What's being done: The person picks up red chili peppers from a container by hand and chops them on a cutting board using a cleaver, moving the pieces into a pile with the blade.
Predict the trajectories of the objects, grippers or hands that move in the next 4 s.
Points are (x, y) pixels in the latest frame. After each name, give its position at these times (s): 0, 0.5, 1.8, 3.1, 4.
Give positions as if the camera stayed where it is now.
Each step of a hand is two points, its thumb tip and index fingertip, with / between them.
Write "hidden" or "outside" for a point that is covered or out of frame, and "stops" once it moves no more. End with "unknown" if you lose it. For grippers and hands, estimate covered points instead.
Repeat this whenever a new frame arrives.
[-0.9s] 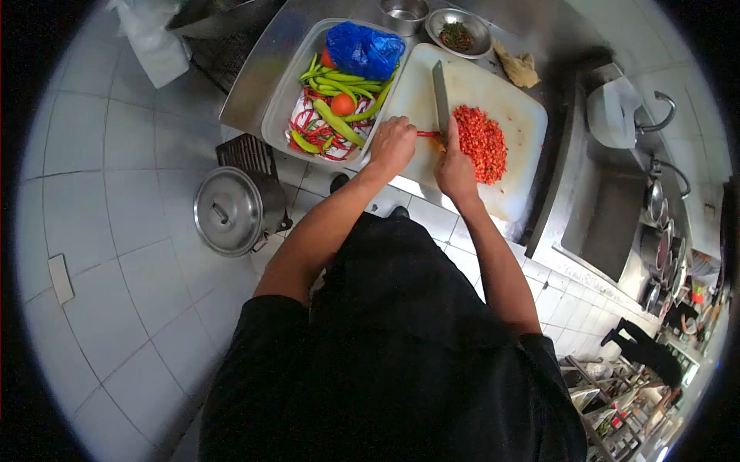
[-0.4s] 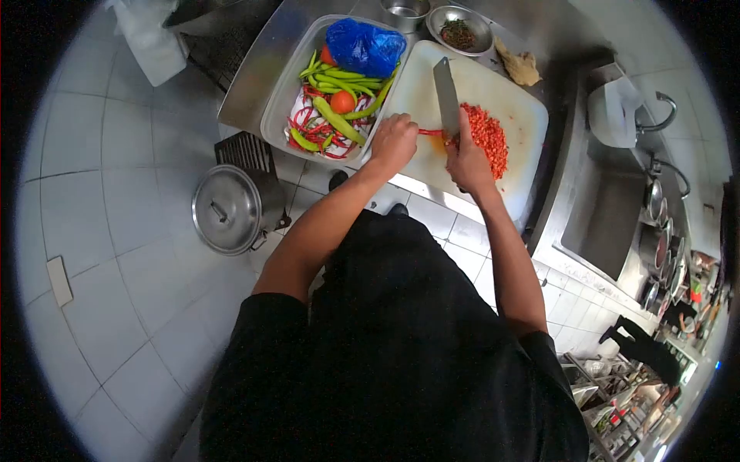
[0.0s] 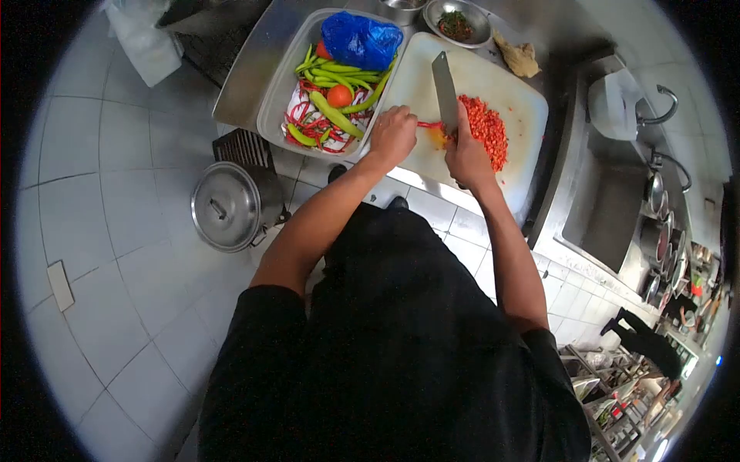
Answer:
right hand: (453, 143)/(465, 102) (442, 153)/(456, 111) (447, 137)/(461, 99) (448, 143)/(461, 102) (438, 147)/(455, 107)

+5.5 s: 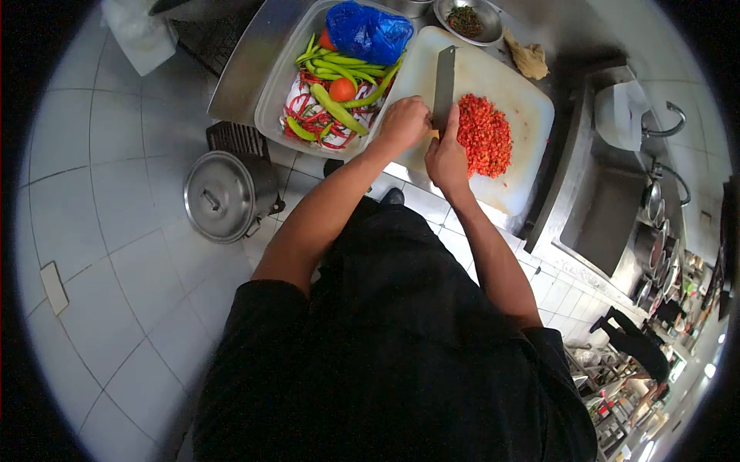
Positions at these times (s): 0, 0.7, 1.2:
steel cleaver: (444, 90) (462, 103) (445, 107)
left hand: (424, 121)/(425, 122) (475, 14)/(481, 12) (392, 4)/outside
right hand: (434, 143)/(460, 107) (463, 152)/(471, 145) (441, 163)/(451, 151)

